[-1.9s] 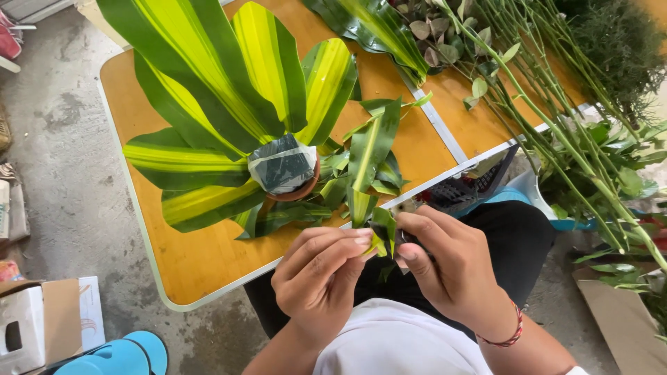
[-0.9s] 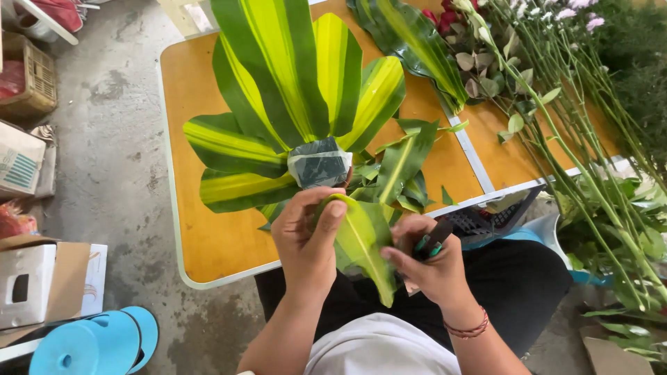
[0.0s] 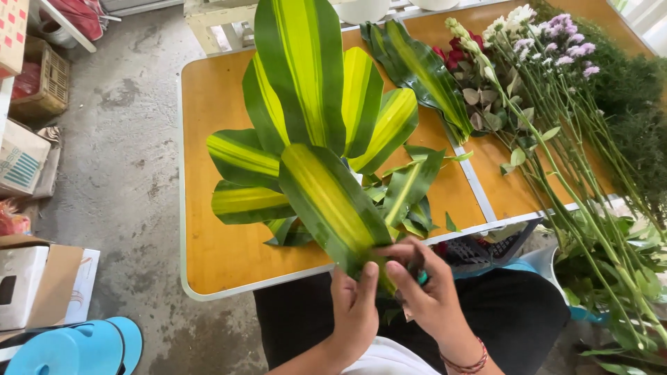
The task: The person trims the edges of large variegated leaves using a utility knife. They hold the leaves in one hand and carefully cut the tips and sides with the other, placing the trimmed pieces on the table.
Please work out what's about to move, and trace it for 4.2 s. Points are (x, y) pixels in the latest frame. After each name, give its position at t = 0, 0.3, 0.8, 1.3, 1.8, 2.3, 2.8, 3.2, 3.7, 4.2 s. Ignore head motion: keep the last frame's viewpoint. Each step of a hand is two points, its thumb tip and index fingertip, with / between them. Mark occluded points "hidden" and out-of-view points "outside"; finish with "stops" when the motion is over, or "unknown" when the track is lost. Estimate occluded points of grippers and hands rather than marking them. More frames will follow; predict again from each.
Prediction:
large variegated leaf with rounded tip: (333, 208) (325, 212) (330, 209) (374, 260) (381, 307) (380, 259) (380, 295) (363, 251) (392, 258) (343, 263)
teal utility knife: (417, 271) (436, 184) (440, 190) stops
left hand: (370, 266)/(373, 246) (363, 259)/(363, 255) (367, 250)/(369, 257) (169, 226)/(190, 216) (348, 303)/(374, 288) (307, 286)/(325, 270) (325, 286)/(348, 278) (398, 333)/(392, 309) (189, 245)/(208, 213) (339, 258)/(357, 245)
right hand: (390, 263)/(377, 254) (440, 201)/(447, 196) (385, 273)/(393, 285) (437, 290)/(434, 299) (440, 314)/(429, 299) (524, 292)/(531, 244) (438, 302)/(427, 288) (401, 288)/(401, 295) (426, 293)/(420, 297) (386, 298)/(386, 304)

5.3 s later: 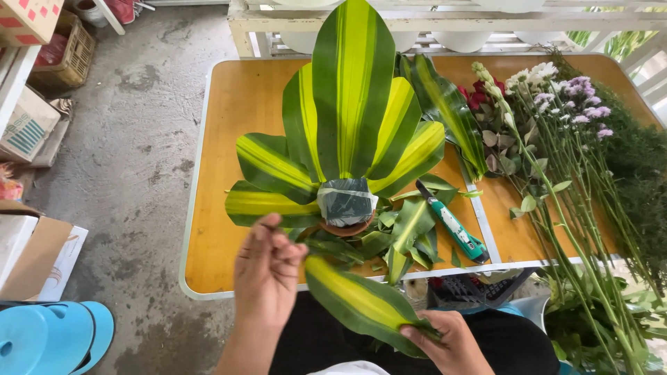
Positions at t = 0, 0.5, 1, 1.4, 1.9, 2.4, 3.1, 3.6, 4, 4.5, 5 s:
large variegated leaf with rounded tip: (365, 305) (344, 273) (387, 289) (353, 269) (357, 294) (353, 283) (348, 275) (389, 287) (361, 252) (372, 294) (301, 253)
left hand: (264, 234)/(276, 220) (380, 294)/(390, 276) (226, 228)/(222, 212) (383, 306)/(395, 268) (328, 251)/(336, 242) (363, 280)/(358, 270) (387, 318)/(393, 269) (223, 228)/(221, 199) (389, 306)/(401, 287) (112, 259)/(142, 231) (294, 266)/(286, 254)
right hand: (400, 329)/(405, 338) (385, 318)/(390, 328) (414, 324)/(410, 332) (387, 313)/(395, 324) (392, 326)/(392, 336) (390, 319)/(394, 328) (386, 316)/(391, 326) (418, 322)/(425, 336) (388, 309)/(395, 325) (410, 324)/(405, 325) (351, 265)/(351, 252)

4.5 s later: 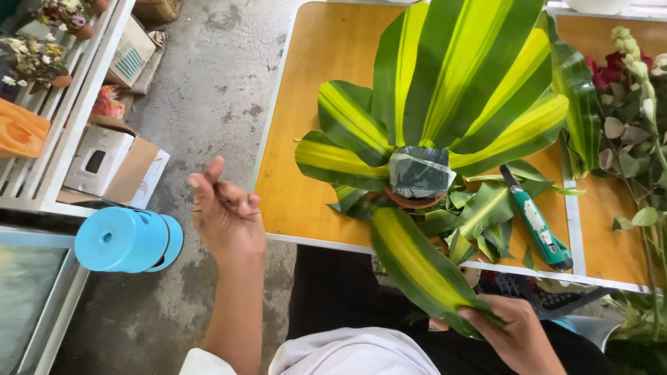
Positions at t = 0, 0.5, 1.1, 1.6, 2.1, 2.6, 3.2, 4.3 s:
large variegated leaf with rounded tip: (425, 273) (362, 216) (352, 204) (362, 209) (383, 209) (393, 224) (391, 227) (393, 215)
teal utility knife: (537, 221) (537, 221) (537, 221) (537, 221) (556, 203) (470, 269) (453, 272) (466, 303)
left hand: (196, 185)/(222, 164) (353, 227)/(346, 214) (338, 201)/(326, 193) (391, 222)/(377, 240) (424, 221)/(418, 212) (457, 245)/(442, 236) (456, 251)/(438, 242) (433, 229)/(426, 211)
right hand: (462, 314)/(455, 312) (414, 240)/(416, 226) (416, 215)/(429, 204) (491, 228)/(487, 218) (553, 224)/(559, 218) (467, 279)/(468, 258) (451, 285)/(455, 261) (454, 276)/(467, 293)

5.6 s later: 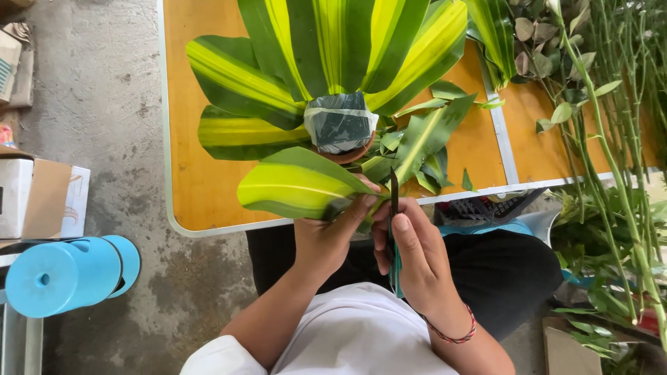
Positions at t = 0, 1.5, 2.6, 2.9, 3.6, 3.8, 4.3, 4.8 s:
large variegated leaf with rounded tip: (307, 187) (287, 202) (317, 187) (323, 188) (253, 220) (256, 175) (293, 153) (269, 145)
teal utility knife: (395, 245) (384, 242) (381, 190) (375, 186) (395, 199) (420, 181) (450, 129) (457, 142)
left hand: (370, 200)/(371, 191) (314, 190)/(302, 177) (353, 183)/(330, 164) (356, 181)/(332, 163) (329, 182)/(300, 171) (335, 179)/(308, 165) (351, 194)/(334, 178) (330, 178)/(317, 171)
right hand: (400, 217)/(376, 226) (345, 254)/(361, 232) (379, 203)/(376, 207) (375, 201)/(377, 208) (390, 213)/(388, 221) (414, 197)/(411, 203) (446, 133)/(445, 112) (382, 202)/(385, 204)

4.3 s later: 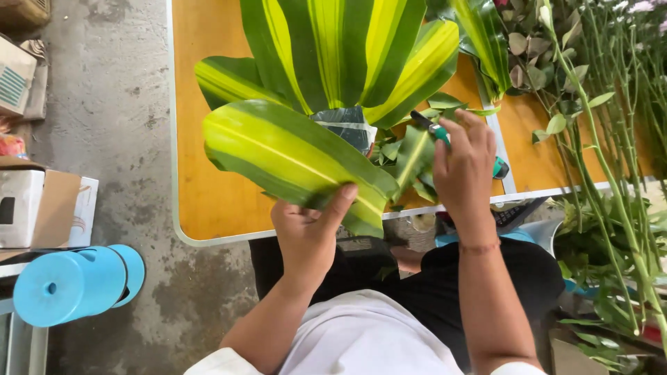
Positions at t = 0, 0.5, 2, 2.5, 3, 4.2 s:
large variegated leaf with rounded tip: (297, 161) (274, 154) (266, 195) (330, 263) (341, 269) (350, 276)
teal utility knife: (448, 139) (452, 150) (514, 133) (382, 197) hidden hidden
long tapered leaf offcut: hidden (384, 216) (506, 134) stops
left hand: (352, 200)/(336, 186) (332, 185)/(319, 179) (334, 197)/(329, 186) (358, 230)/(358, 208) (357, 230)/(364, 209) (361, 241)/(370, 214)
right hand: (444, 142)/(442, 122) (382, 209)/(385, 210) (503, 146)/(509, 118) (388, 229)/(382, 207) (390, 232)/(390, 231) (393, 230)/(378, 205)

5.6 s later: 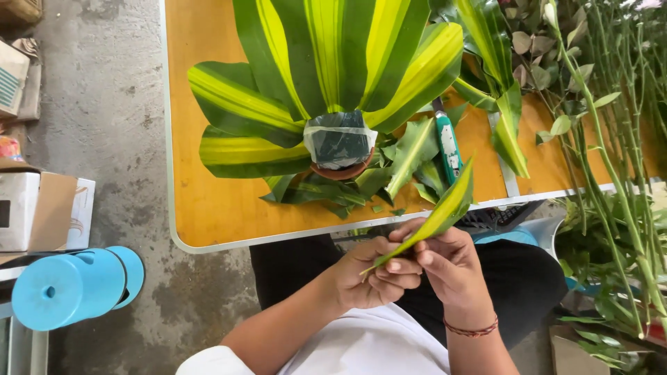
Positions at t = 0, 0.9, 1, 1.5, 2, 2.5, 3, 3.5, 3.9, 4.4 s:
large variegated leaf with rounded tip: (432, 221) (467, 114) (459, 115) (456, 120) (457, 119) (450, 121) (449, 121) (439, 129) (433, 131) (430, 129)
left hand: (396, 248)/(418, 251) (259, 202)/(258, 201) (259, 198)/(259, 199) (267, 195)/(266, 195) (325, 190)/(308, 169) (323, 182)/(311, 171) (326, 179)/(311, 171) (327, 179)/(312, 174) (328, 179)/(311, 174) (326, 179)/(308, 178)
right hand: (423, 253)/(414, 251) (432, 135)/(437, 135) (427, 135)/(434, 136) (406, 139)/(417, 136) (398, 134)/(410, 130) (401, 140)/(411, 136) (390, 138)/(401, 136) (378, 149)/(387, 153) (379, 150)/(388, 157) (399, 144)/(403, 143)

